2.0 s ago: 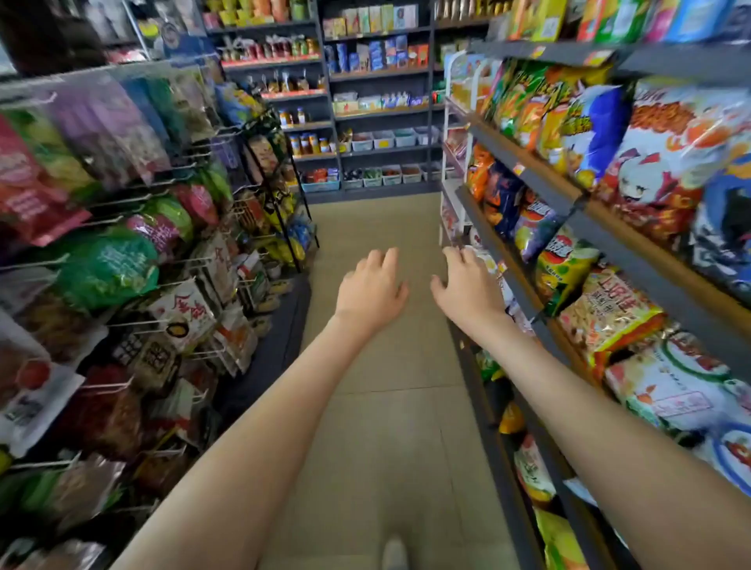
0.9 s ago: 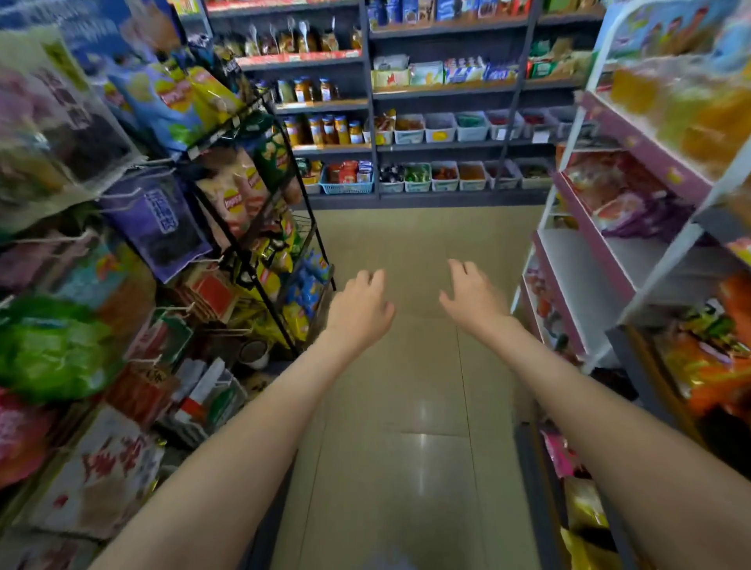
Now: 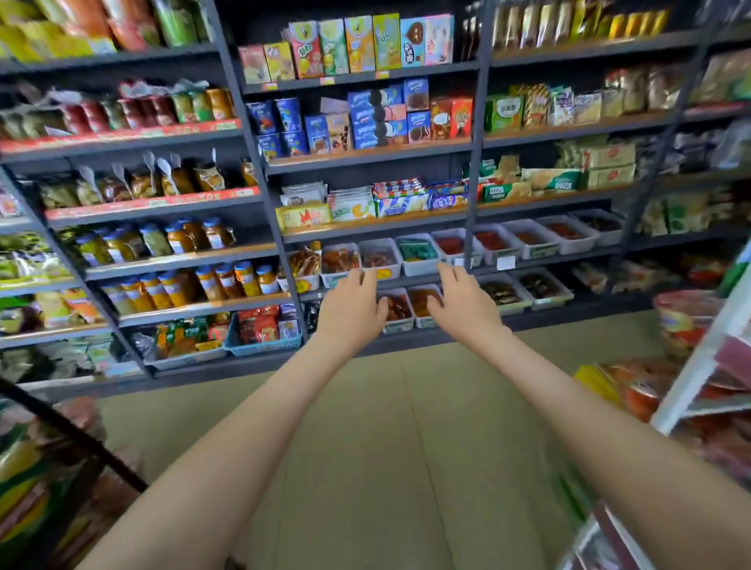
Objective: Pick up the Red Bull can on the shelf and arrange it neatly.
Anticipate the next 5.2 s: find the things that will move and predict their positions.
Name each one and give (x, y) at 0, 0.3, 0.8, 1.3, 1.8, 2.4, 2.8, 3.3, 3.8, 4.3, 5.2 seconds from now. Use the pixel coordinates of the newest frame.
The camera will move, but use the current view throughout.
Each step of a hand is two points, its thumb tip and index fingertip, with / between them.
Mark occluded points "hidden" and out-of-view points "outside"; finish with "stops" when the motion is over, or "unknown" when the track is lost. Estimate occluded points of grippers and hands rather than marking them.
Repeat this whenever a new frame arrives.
gold Red Bull can: (659, 21) (659, 21) (659, 21) (659, 21) (659, 21) (659, 21) (659, 21) (659, 21) (660, 24) (693, 6) (654, 85)
left hand: (384, 295)/(374, 268) (414, 205)/(405, 189) (491, 142)/(486, 133) (554, 86)/(552, 73) (609, 38)/(607, 25) (644, 30)/(644, 14) (656, 24)/(649, 15) (658, 23)/(651, 15) (657, 24)/(647, 16) (686, 18)/outside (655, 98)/(644, 79)
right hand: (434, 293)/(442, 262) (440, 206)/(449, 183) (514, 140)/(522, 125) (576, 85)/(587, 66) (617, 34)/(628, 13) (667, 17)/outside (657, 27)/(663, 5) (658, 31)/(658, 9) (657, 26)/(656, 18) (692, 5)/outside (664, 83)/(646, 84)

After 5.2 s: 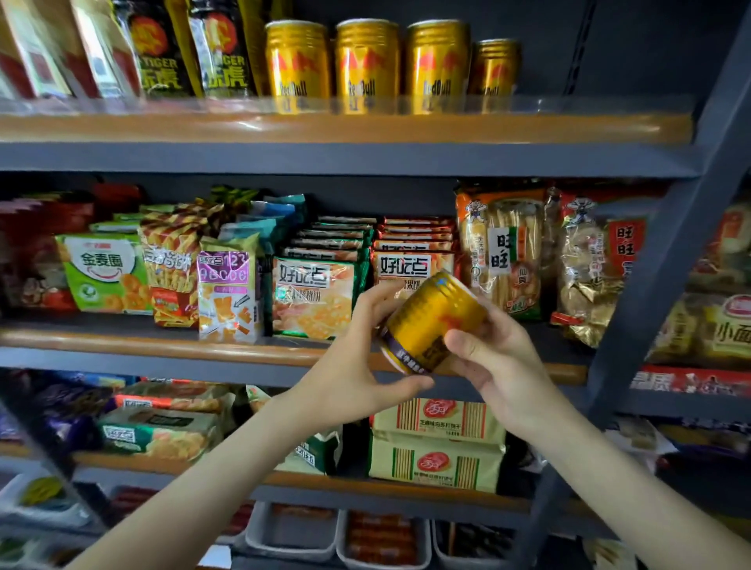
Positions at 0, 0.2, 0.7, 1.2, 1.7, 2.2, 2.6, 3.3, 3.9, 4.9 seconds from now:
gold Red Bull can: (432, 323) (439, 311) (472, 294) (521, 221) outside outside outside (552, 79) (544, 87) (554, 70)
left hand: (433, 378)/(408, 282) (445, 360)/(414, 279) (482, 267)/(470, 258) (495, 272)/(502, 165) (592, 48)/outside (546, 22)/outside (465, 31)/outside (451, 60)/(458, 28) (434, 57)/outside (453, 80)/(451, 40)
right hand: (441, 342)/(435, 294) (467, 297)/(432, 301) (443, 348)/(490, 235) (535, 262)/(526, 174) outside outside outside (548, 124)/(515, 29) (548, 117)/(520, 31) (480, 68)/outside

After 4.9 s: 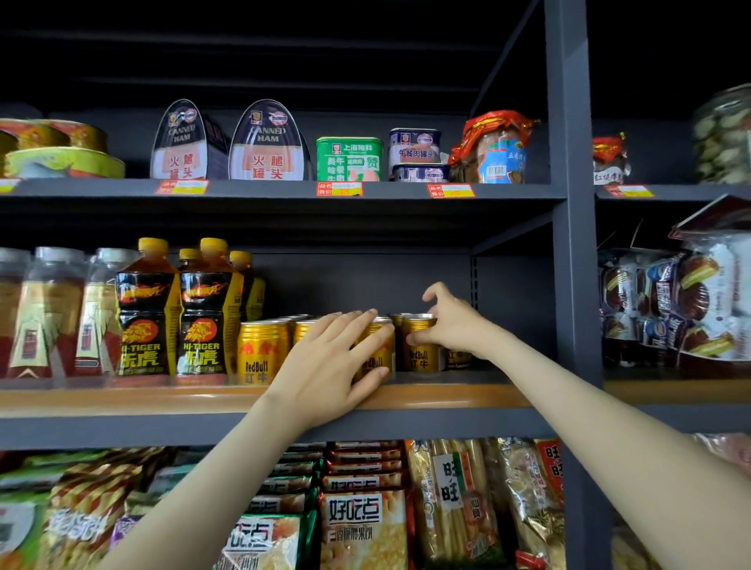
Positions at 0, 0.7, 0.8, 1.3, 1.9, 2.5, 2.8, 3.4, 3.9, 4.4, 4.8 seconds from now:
gold Red Bull can: (420, 343) (441, 488) (443, 532) outside outside outside (468, 513) (468, 355) (418, 309) (448, 343) (450, 343)
left hand: (381, 363)/(378, 330) (465, 518)/(419, 424) (460, 559)/(423, 467) outside/(365, 534) (446, 558)/(415, 527) outside/(459, 496) (490, 533)/(443, 486) (484, 395)/(442, 318) (426, 323)/(405, 272) (368, 348)/(362, 318) (366, 354)/(365, 321)
right hand: (402, 341)/(419, 298) (431, 557)/(437, 443) outside/(425, 476) outside/(425, 535) outside/(441, 533) (491, 506)/outside (470, 521)/(458, 467) (448, 363)/(443, 322) (406, 313)/(428, 260) (443, 352)/(451, 317) (445, 349)/(461, 312)

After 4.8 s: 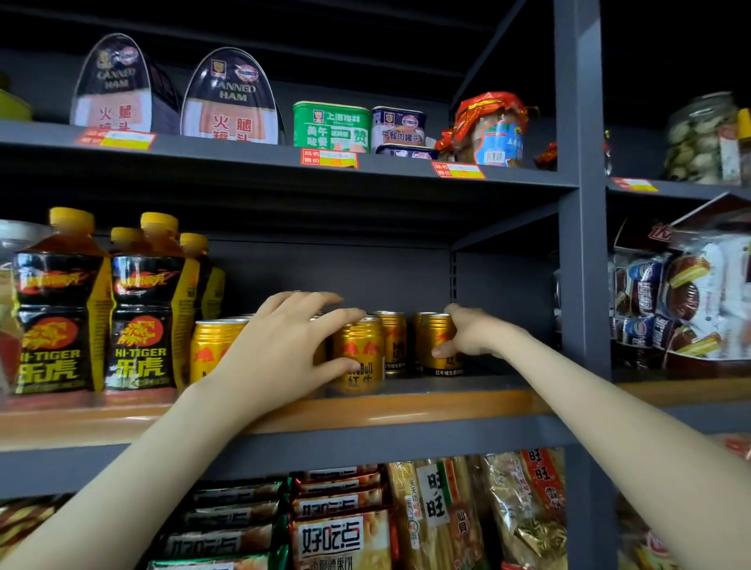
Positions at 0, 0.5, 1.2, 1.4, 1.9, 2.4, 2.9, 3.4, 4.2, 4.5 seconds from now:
gold Red Bull can: (393, 343) (393, 343) (399, 336) (403, 331) (425, 444) outside outside outside (413, 568) (424, 360)
left hand: (356, 359)/(350, 320) (345, 350)/(338, 310) (346, 346)/(351, 313) (344, 345)/(352, 309) (422, 489)/(373, 383) outside outside outside outside/(402, 563) (435, 453)/(390, 336)
right hand: (432, 350)/(445, 310) (423, 350)/(427, 288) (390, 354)/(385, 303) (396, 356)/(387, 299) (412, 507)/(411, 389) outside outside outside outside/(432, 472) (388, 409)/(432, 298)

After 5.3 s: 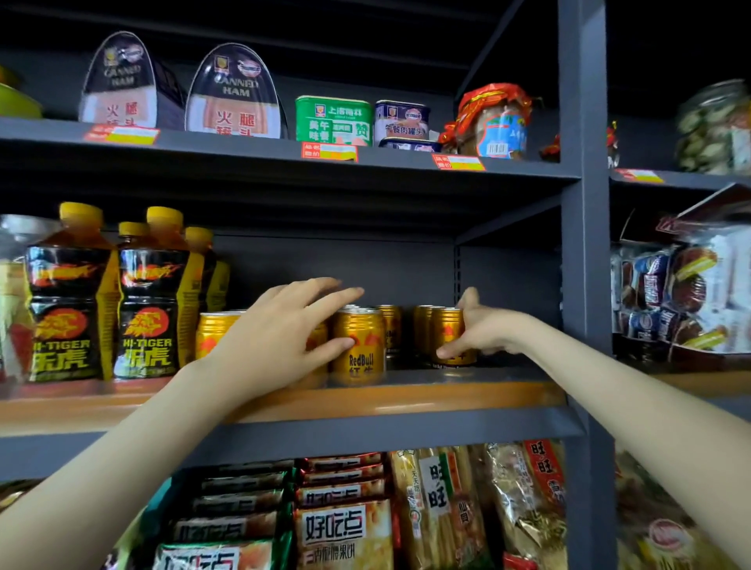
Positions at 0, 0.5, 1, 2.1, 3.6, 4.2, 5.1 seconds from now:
gold Red Bull can: (391, 330) (391, 330) hidden hidden outside outside outside
left hand: (350, 337)/(354, 292) (336, 325)/(328, 289) (324, 332)/(326, 292) (326, 329)/(306, 308) outside outside outside
right hand: (436, 354)/(460, 301) (430, 345)/(444, 280) (393, 334)/(387, 288) (403, 320)/(376, 297) outside outside outside

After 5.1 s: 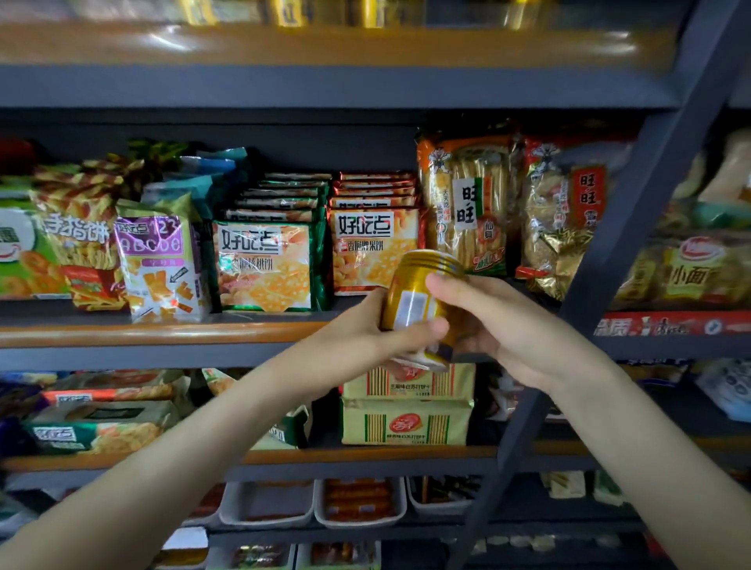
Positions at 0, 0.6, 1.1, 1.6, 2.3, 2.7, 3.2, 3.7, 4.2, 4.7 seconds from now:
gold Red Bull can: (421, 309) outside outside outside outside outside outside outside hidden hidden
gold Red Bull can: (381, 12) (381, 12) (381, 12) (381, 12) (381, 12) (381, 12) outside (432, 237) (436, 435) (381, 485)
left hand: (448, 333)/(428, 303) outside outside outside outside outside outside (453, 265)/(417, 177) (461, 502)/(383, 400) (400, 496)/(366, 469)
right hand: (427, 282)/(403, 292) outside outside outside outside outside outside (401, 285)/(438, 123) (478, 481)/(428, 425) outside/(386, 462)

